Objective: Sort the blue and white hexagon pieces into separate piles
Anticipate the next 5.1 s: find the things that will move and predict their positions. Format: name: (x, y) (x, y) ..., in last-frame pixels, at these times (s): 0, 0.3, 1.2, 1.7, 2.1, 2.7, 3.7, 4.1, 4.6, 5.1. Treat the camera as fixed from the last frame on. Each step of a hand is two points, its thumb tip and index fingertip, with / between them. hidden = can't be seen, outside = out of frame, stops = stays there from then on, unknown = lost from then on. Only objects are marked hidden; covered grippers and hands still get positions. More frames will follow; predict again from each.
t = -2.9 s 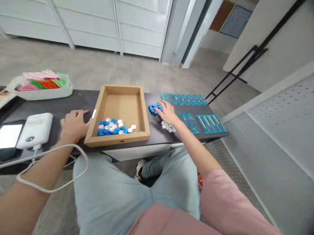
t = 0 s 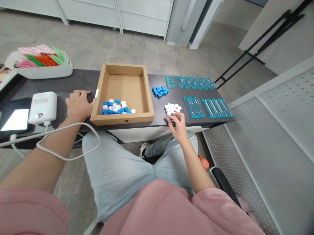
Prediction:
right hand: (169, 120)/(165, 116) (148, 110)/(146, 110) (132, 118)/(122, 101) (122, 121)/(108, 102) (113, 121)/(102, 100) (103, 116)/(103, 92) (120, 114)/(118, 99) (130, 114)/(125, 104) (136, 120)/(133, 112) (131, 117)/(126, 110)

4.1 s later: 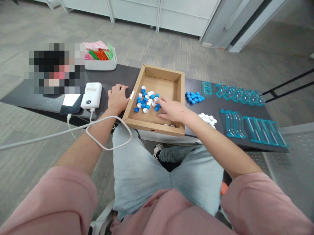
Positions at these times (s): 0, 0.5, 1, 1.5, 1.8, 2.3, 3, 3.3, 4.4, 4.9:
white hexagon piece: (166, 125) (166, 125) (166, 125) (166, 109) (170, 105) (228, 129) (204, 128) stops
white hexagon piece: hidden hidden (163, 104) (163, 104) (163, 104) (163, 104) (163, 104) (163, 104) (216, 122) (211, 133)
right hand: (159, 116)/(156, 105) (165, 124)/(163, 114) (162, 120)/(158, 111) (164, 110)/(164, 108) (170, 107)/(169, 104) (223, 132)/(228, 128) (202, 131)/(203, 132) (201, 127)/(200, 128) (214, 125)/(211, 119) (210, 133)/(208, 132)

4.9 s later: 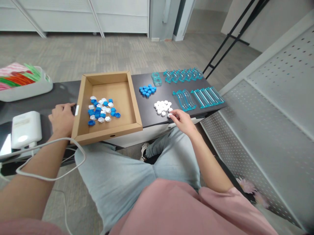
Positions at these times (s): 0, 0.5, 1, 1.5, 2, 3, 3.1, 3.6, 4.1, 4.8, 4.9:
blue hexagon piece: (118, 115) (118, 115) (118, 115) (117, 115) (124, 121) (123, 125) (123, 125) (118, 118) (160, 91) (153, 89) (153, 89)
right hand: (169, 115)/(168, 115) (170, 113)/(168, 110) (168, 114)/(168, 112) (115, 117)/(114, 112) (121, 116)/(118, 116) (120, 116)/(114, 120) (122, 122)/(117, 123) (122, 121)/(118, 119) (161, 94)/(159, 92) (158, 96)/(159, 92) (158, 104)/(159, 97)

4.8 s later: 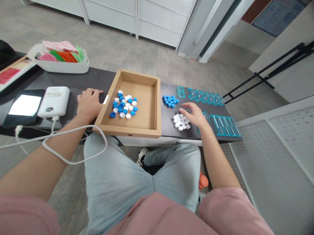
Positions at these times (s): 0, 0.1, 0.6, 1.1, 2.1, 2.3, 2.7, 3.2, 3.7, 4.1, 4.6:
blue hexagon piece: (133, 113) (133, 113) (133, 113) (133, 113) (179, 105) (177, 103) hidden hidden hidden hidden hidden
blue hexagon piece: (135, 109) (135, 109) (135, 109) (135, 109) (135, 109) (135, 109) (135, 109) (142, 101) (179, 107) (177, 103) hidden
right hand: (179, 110)/(180, 106) (177, 117)/(179, 110) (170, 126)/(172, 115) (141, 116)/(138, 113) (177, 109)/(177, 104) (177, 109)/(178, 102) (154, 102)/(153, 99) (142, 104)/(142, 102) (179, 111)/(177, 105) (176, 106)/(177, 103) (133, 101)/(132, 99)

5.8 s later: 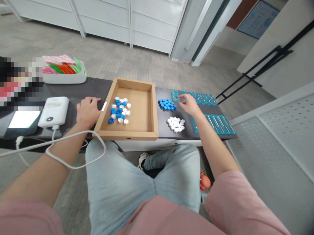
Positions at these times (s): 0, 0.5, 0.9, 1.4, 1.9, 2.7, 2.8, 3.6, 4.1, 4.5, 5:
white hexagon piece: (129, 105) (129, 105) (140, 96) (166, 123) hidden hidden hidden (166, 124) hidden hidden hidden
white hexagon piece: (126, 121) (126, 121) (126, 121) (126, 121) (126, 121) (134, 112) (148, 108) (170, 133) (168, 128) hidden hidden
right hand: (178, 104)/(177, 99) (130, 107)/(128, 103) (141, 98)/(135, 95) (165, 125)/(167, 125) (164, 124)/(163, 120) (134, 114)/(132, 112) (148, 111)/(148, 109) (172, 135)/(175, 123) (161, 128)/(169, 115) (161, 129)/(167, 114) (161, 129)/(166, 118)

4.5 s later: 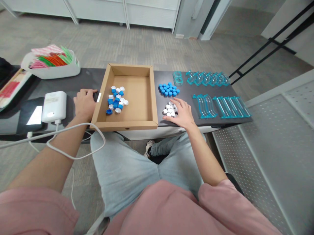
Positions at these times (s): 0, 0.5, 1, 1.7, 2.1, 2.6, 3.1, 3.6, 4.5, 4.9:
white hexagon piece: (126, 102) (126, 102) (126, 102) (145, 85) (193, 110) (185, 115) (183, 114) hidden hidden hidden
white hexagon piece: hidden hidden hidden (123, 100) (123, 100) (123, 100) (123, 100) (123, 100) (187, 94) (185, 112)
left hand: (104, 93)/(95, 91) (102, 94)/(96, 91) (102, 94)/(96, 92) (103, 96)/(97, 91) (102, 95)/(96, 91) (104, 96)/(95, 92) (102, 95)/(95, 92) (104, 97)/(97, 91) (100, 93)/(96, 92) (98, 95)/(96, 92)
right hand: (163, 117)/(169, 101) (163, 116)/(168, 104) (159, 106)/(159, 101) (145, 86)/(143, 85) (191, 109)/(193, 108) (180, 121)/(186, 114) (177, 120)/(183, 110) (137, 103)/(134, 100) (184, 95)/(185, 92) (185, 111)/(188, 111)

